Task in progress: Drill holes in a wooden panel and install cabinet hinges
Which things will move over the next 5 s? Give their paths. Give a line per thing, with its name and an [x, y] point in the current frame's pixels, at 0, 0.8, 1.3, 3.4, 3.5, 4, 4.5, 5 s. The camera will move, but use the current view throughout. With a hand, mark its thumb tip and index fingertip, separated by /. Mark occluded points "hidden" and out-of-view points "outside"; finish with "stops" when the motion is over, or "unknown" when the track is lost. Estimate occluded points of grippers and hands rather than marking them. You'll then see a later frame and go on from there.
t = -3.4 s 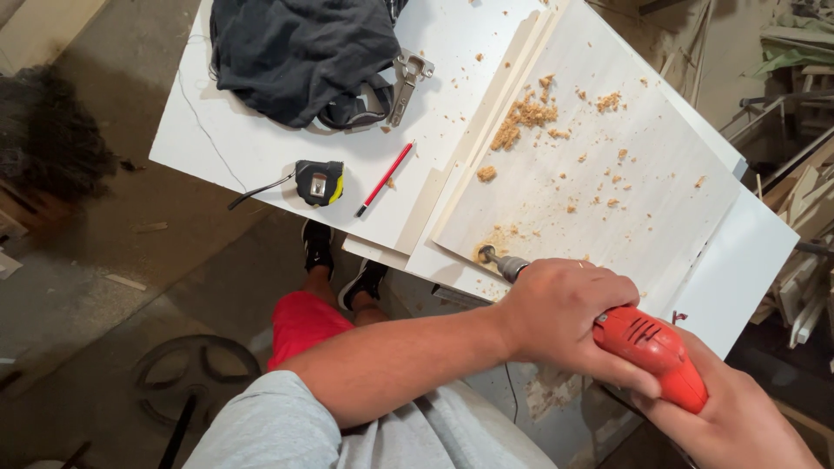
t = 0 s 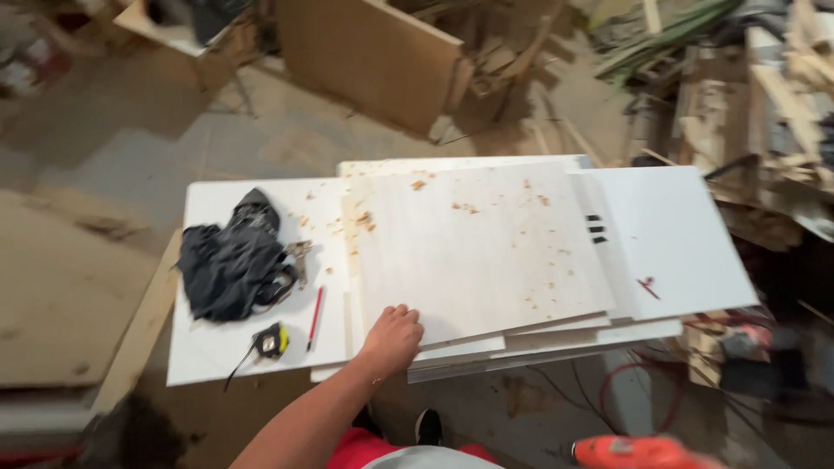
orange electric drill: hidden [778, 278] [719, 248] [642, 257] stops
metal cabinet hinge: [300, 258] [300, 258] [300, 258] [297, 251] [300, 249] [378, 311] [384, 319] [262, 442]
left hand: [415, 349]/[411, 337] [425, 345]/[419, 345] [436, 359]/[422, 372] [309, 265]/[294, 267] [303, 260]/[292, 263] [375, 319]/[372, 328] [382, 331]/[375, 334] [242, 456]/outside

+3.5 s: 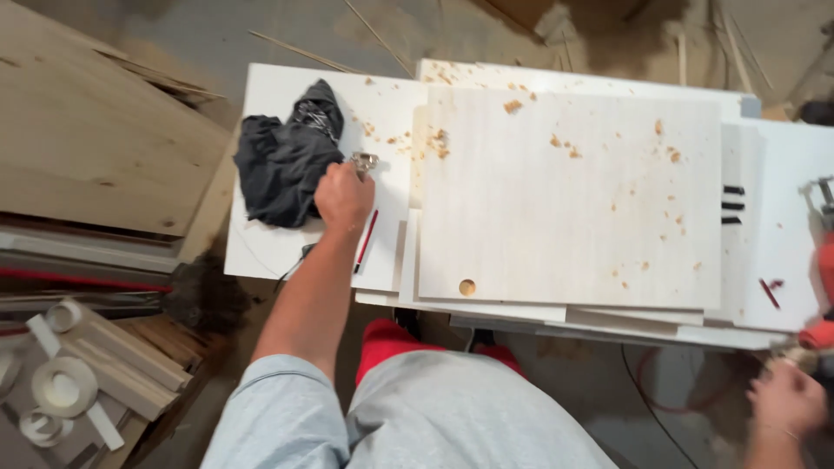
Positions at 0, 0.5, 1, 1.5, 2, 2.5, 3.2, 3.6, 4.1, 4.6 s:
metal cabinet hinge: [364, 164] [435, 259] [440, 267] [303, 349] [394, 332] [447, 275] [444, 272] [464, 297] stops
left hand: [365, 179]/[353, 181] [432, 271]/[426, 276] [436, 282]/[428, 281] [284, 359]/[283, 374] [379, 336]/[377, 342] [434, 287]/[434, 290] [434, 286]/[431, 287] [462, 339]/[458, 322] [453, 292]/[454, 282] [454, 288]/[456, 281]
right hand: [783, 362]/[782, 360] [510, 343]/[509, 323] [472, 312]/[475, 300] [507, 343]/[513, 349] [465, 328]/[466, 306] [467, 306]/[459, 294] [449, 322]/[454, 314] [463, 311]/[454, 313] [467, 308]/[463, 324] [492, 300]/[479, 287]

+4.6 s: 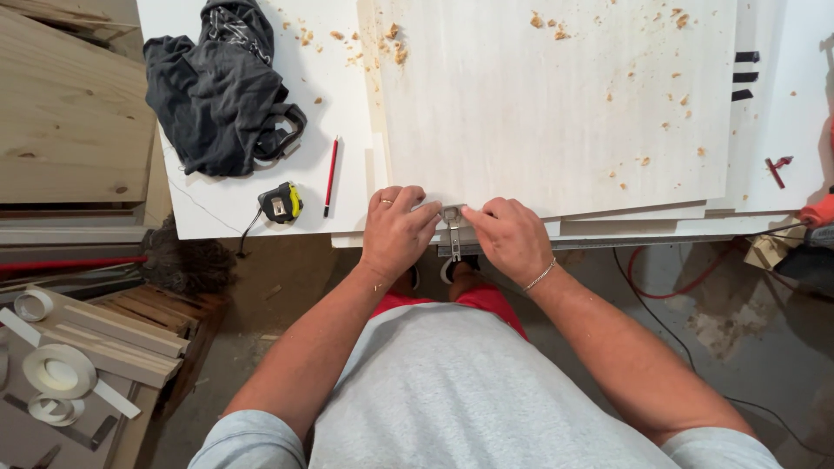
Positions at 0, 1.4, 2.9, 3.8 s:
left hand: [436, 215]/[437, 207] [434, 237]/[443, 225] [437, 247]/[442, 226] [468, 254]/[450, 254]

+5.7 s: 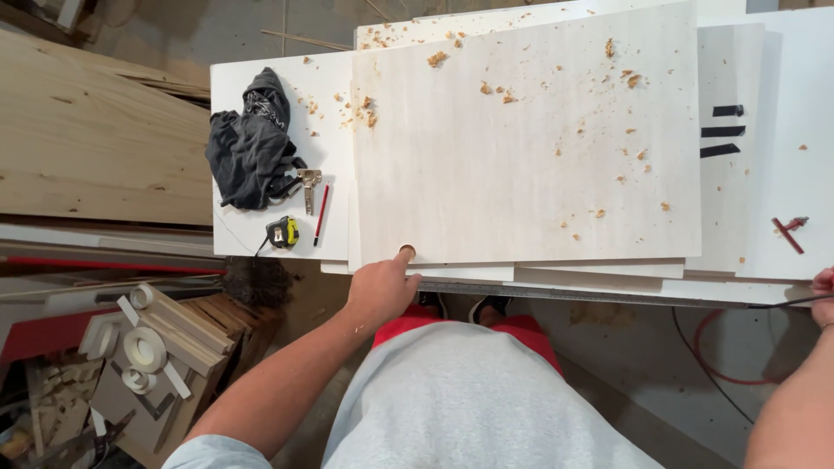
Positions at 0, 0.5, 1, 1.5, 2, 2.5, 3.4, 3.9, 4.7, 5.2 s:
orange electric drill: hidden hidden [776, 210] [243, 271] [211, 258] [205, 251] [187, 246] [181, 244] [189, 243] [163, 227]
left hand: [419, 282]/[410, 257] [376, 268]/[365, 241] [382, 278]/[381, 255] [417, 317]/[400, 258] [373, 298]/[369, 249] [368, 297]/[366, 248] [359, 286]/[343, 240] [365, 287]/[345, 241] [382, 216]/[371, 180] [293, 290]/[323, 242]

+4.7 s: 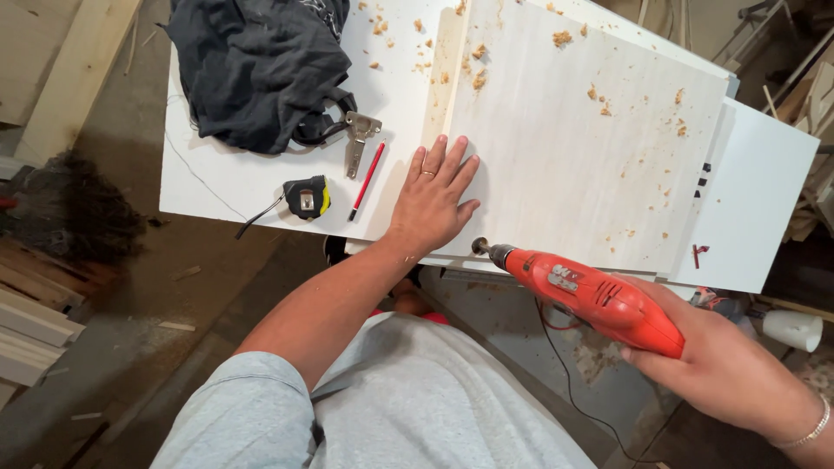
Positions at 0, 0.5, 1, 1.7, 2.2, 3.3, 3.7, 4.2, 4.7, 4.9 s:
orange electric drill: [586, 292] [604, 290] [604, 294] [605, 294] [606, 296] [602, 296] [603, 297] [599, 296] stops
left hand: [476, 202]/[476, 158] [612, 339]/[581, 267] [606, 339]/[567, 271] [610, 339]/[568, 272] [608, 341]/[569, 275] [607, 343]/[572, 274] [606, 342]/[575, 273] [604, 343]/[573, 270] [599, 342]/[569, 272] [597, 341]/[566, 270]
right hand: [627, 354]/[605, 281] [638, 346]/[618, 273] [656, 350]/[631, 269] [645, 341]/[630, 265] [649, 349]/[629, 274] stops

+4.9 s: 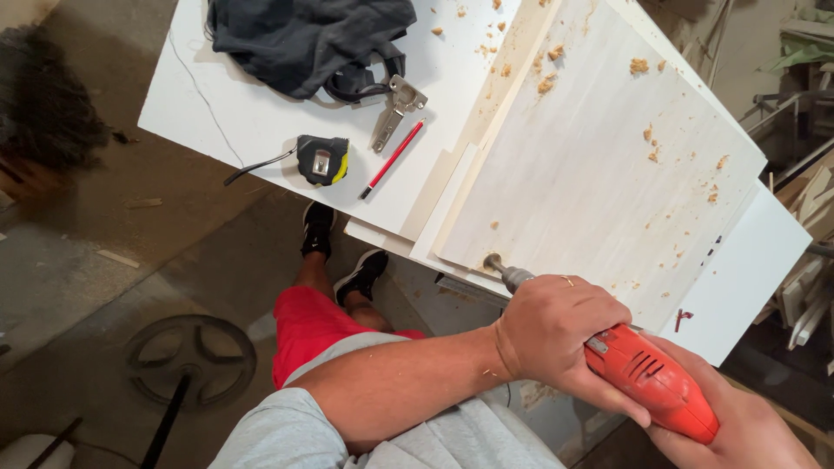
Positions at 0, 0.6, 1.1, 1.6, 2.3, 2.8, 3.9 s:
orange electric drill: [625, 358] [627, 357] [629, 357] [624, 360] [623, 365] [680, 402] [741, 374]
left hand: [645, 425]/[614, 329] [643, 424]/[614, 327] [647, 429]/[620, 331] [516, 228]/[523, 197] [494, 230]/[508, 193] [494, 231]/[510, 197] [470, 239]/[465, 204]
right hand: [652, 424]/[645, 336] [646, 421]/[643, 336] [641, 422]/[638, 341] [663, 440]/[637, 347] [666, 452]/[640, 366] outside/[716, 408] [723, 400]/[713, 384]

